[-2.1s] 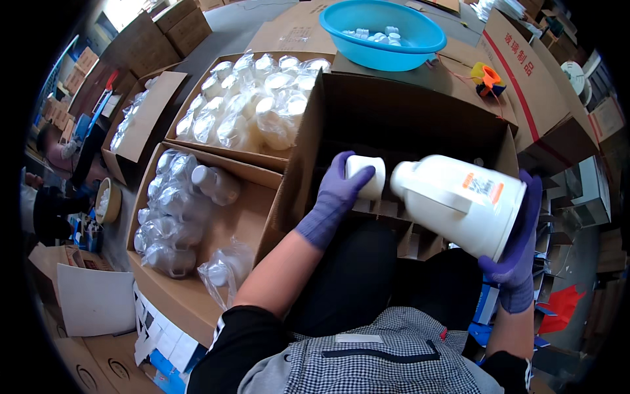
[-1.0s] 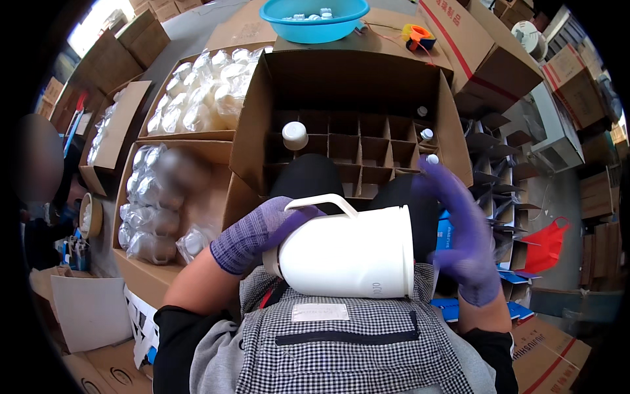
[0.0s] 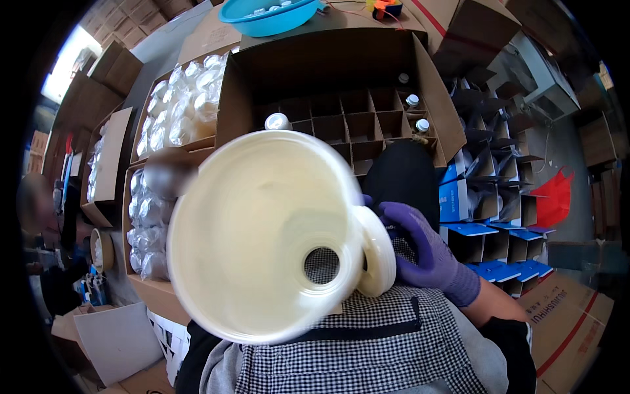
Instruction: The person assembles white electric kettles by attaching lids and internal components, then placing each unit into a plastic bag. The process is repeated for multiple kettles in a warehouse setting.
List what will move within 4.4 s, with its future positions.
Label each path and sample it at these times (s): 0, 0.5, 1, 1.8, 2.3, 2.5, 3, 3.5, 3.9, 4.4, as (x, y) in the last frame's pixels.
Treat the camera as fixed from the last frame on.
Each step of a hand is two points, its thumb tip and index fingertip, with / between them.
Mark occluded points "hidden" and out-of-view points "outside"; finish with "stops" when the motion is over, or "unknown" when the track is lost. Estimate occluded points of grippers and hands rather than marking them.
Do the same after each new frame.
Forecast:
white kettle body with handle: (268, 236) (255, 260) (265, 248) (259, 248) (259, 236) (260, 249) (256, 242) (268, 240) (263, 248) (224, 189)
round white base with black center: (375, 251) (365, 275) (374, 266) (370, 267) (362, 264) (366, 268) (364, 256) (375, 260) (374, 263) (346, 134)
left hand: (293, 242)/(316, 200) (283, 251)/(312, 218) (300, 252)/(335, 214) (297, 256)/(331, 208) (295, 257)/(329, 211) (296, 260)/(331, 212) (291, 225)/(318, 203) (303, 232)/(337, 207) (303, 249)/(336, 217) (256, 158)/(272, 158)
right hand: (380, 263)/(376, 214) (378, 267)/(370, 238) (383, 260)/(370, 228) (379, 260)/(369, 237) (375, 276)/(364, 237) (374, 262)/(363, 241) (373, 263)/(364, 222) (383, 253)/(372, 219) (377, 255)/(367, 231) (344, 148)/(354, 128)

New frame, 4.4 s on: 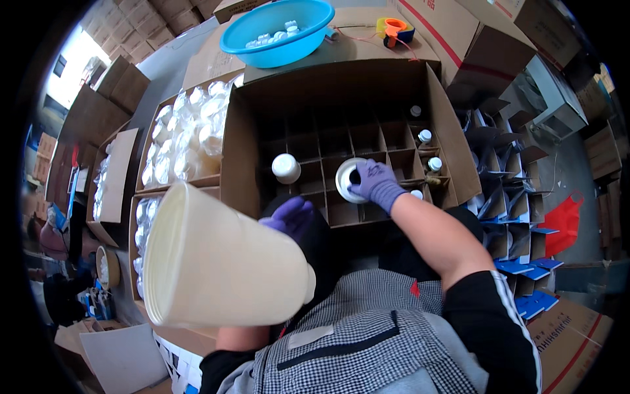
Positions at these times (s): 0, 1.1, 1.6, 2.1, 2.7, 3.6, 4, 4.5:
white kettle body with handle: (231, 261) (267, 202) (292, 275) (345, 294) (453, 279) (471, 323) (459, 273) (443, 267)
small white cup lid: (285, 168) (285, 168) (285, 168) (285, 168) (285, 168) (285, 168) (285, 168) (347, 188)
round white base with black center: (353, 180) (355, 190) (355, 190) (355, 190) (355, 190) (355, 190) (359, 189) (371, 193)
silver glass liner with white stopper: (423, 139) (395, 170) (419, 224) (440, 283) hidden hidden hidden hidden
left hand: (262, 227)/(278, 227) (271, 173)/(304, 156) (245, 241)/(280, 215) (299, 272)/(308, 247) (423, 320)/(419, 256) (450, 371)/(470, 307) (353, 185)/(345, 150) (331, 173)/(344, 174)
right hand: (351, 194)/(362, 170) (443, 188)/(435, 181) (388, 277)/(385, 216) (471, 299)/(471, 251) (450, 290)/(451, 258) (458, 275)/(454, 244) (460, 267)/(453, 244) (456, 254)/(438, 236)

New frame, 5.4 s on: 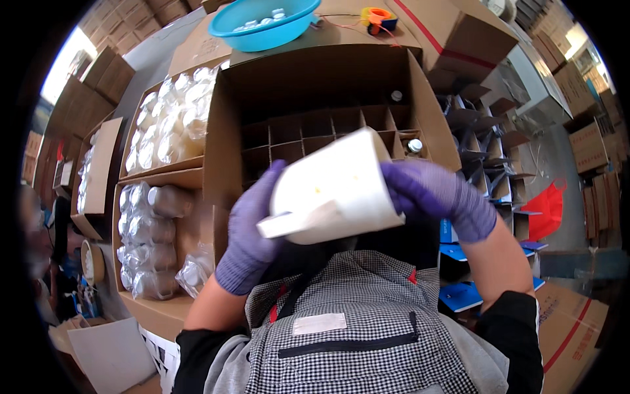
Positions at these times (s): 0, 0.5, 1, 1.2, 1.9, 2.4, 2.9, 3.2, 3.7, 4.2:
white kettle body with handle: (333, 189) (220, 214) (318, 221) (345, 252) (372, 248) (364, 279) (377, 254) (382, 264) (360, 276) (335, 244)
round white base with black center: (385, 167) (345, 157) (423, 231) (451, 231) (445, 236) (439, 266) (435, 243) (445, 255) (408, 282) (351, 245)
silver glass liner with white stopper: hidden (219, 204) (326, 212) (382, 244) hidden hidden hidden hidden hidden hidden
left hand: (297, 214)/(279, 165) (189, 239)/(198, 222) (279, 238)/(270, 211) (295, 241)/(301, 223) (323, 228)/(326, 210) (304, 231)/(317, 219) (331, 228)/(330, 212) (338, 231)/(342, 222) (338, 234)/(343, 233) (311, 215)/(317, 216)
right hand: (382, 193)/(370, 187) (344, 171)/(339, 148) (410, 249)/(448, 200) (440, 262)/(459, 196) (437, 287)/(421, 207) (421, 291)/(421, 188) (433, 211)/(399, 201) (442, 260)/(427, 197) (386, 325)/(386, 252) (401, 169)/(402, 156)

